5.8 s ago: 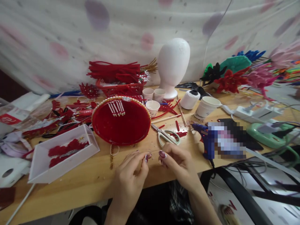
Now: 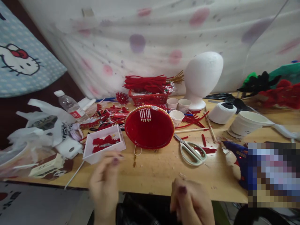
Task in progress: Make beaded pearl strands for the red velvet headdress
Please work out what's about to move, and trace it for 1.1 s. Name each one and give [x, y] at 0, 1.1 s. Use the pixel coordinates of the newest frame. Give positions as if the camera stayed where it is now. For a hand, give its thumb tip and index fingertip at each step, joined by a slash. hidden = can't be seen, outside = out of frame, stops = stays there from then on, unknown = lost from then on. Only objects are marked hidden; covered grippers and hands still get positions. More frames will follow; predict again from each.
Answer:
left hand: [114, 155]/[115, 160] [157, 161]/[158, 165]
right hand: [172, 185]/[164, 218] [167, 160]/[170, 170]

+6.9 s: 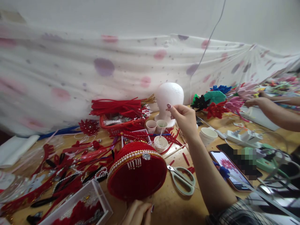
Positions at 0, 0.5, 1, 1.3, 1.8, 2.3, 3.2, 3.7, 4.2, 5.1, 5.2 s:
thin thread strung with white pearl beads: [154, 194] [154, 195] [157, 211] [162, 205] [169, 222] [159, 219] [165, 210] [162, 215] [167, 213] [163, 220] [162, 217]
right hand: [166, 107]/[165, 114] [169, 105]/[168, 114] [202, 111]/[198, 124] [194, 181]/[202, 201] [173, 162]/[174, 170] [192, 180]/[195, 193] [184, 169]/[187, 179] [184, 169]/[187, 178] [181, 172]/[183, 176] [165, 223]/outside [165, 215]/[174, 224]

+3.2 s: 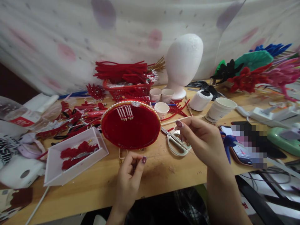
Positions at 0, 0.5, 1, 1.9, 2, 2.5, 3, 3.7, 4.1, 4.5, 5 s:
thin thread strung with white pearl beads: [150, 154] [146, 158] [152, 159] [148, 163] [148, 161] [153, 165] [153, 168] [155, 167] [156, 163] [155, 167] [153, 172]
left hand: [145, 158]/[144, 164] [139, 158]/[139, 164] [148, 160]/[147, 167] [147, 161]/[149, 166] [147, 159]/[149, 163] [150, 165]/[153, 172] [147, 170]/[155, 175] [150, 171]/[157, 171] [153, 171]/[158, 170] [152, 169]/[156, 173] [147, 170]/[151, 176]
right hand: [177, 123]/[179, 134] [177, 123]/[180, 134] [174, 129]/[176, 134] [148, 163]/[158, 171] [150, 160]/[157, 169] [155, 160]/[162, 170] [153, 165]/[161, 176] [152, 164]/[161, 175] [157, 156]/[157, 170] [156, 164]/[151, 173] [160, 171]/[153, 177]

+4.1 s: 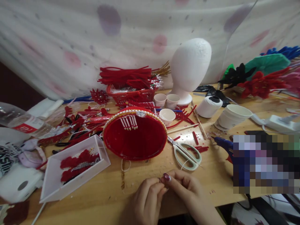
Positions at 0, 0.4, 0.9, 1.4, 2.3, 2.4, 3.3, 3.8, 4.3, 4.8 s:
thin thread strung with white pearl beads: [163, 179] [161, 183] [159, 188] [158, 196] [164, 185] [164, 185] [164, 177] [165, 182] [160, 182] [158, 182]
left hand: [160, 189]/[165, 187] [157, 186]/[162, 190] [152, 186]/[157, 193] [151, 191]/[155, 195] [165, 167]/[165, 182] [160, 162]/[163, 167] [165, 181]/[162, 178] [164, 178]/[161, 188] [154, 179]/[156, 185] [151, 176]/[153, 182]
right hand: [163, 173]/[163, 187] [162, 181]/[156, 190] [166, 188]/[158, 194] [165, 195]/[163, 201] [162, 191]/[168, 206] [163, 187]/[167, 204] [165, 180]/[161, 193] [167, 176]/[165, 190] [162, 182]/[161, 197] [163, 183]/[160, 192]

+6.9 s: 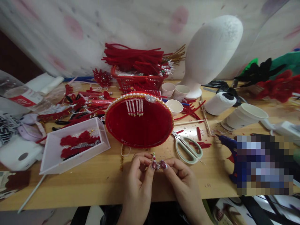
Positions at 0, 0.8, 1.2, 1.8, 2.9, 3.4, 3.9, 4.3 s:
left hand: [153, 161]/[153, 167] [147, 161]/[149, 163] [148, 161]/[151, 164] [149, 159]/[148, 164] [146, 158]/[146, 163] [144, 162]/[147, 165] [144, 166]/[150, 167] [144, 167]/[150, 170]
right hand: [159, 162]/[158, 171] [156, 166]/[151, 167] [159, 163]/[154, 164] [157, 167]/[150, 169] [154, 165]/[147, 164] [157, 169]/[148, 165] [159, 169]/[150, 165] [159, 169]/[152, 167]

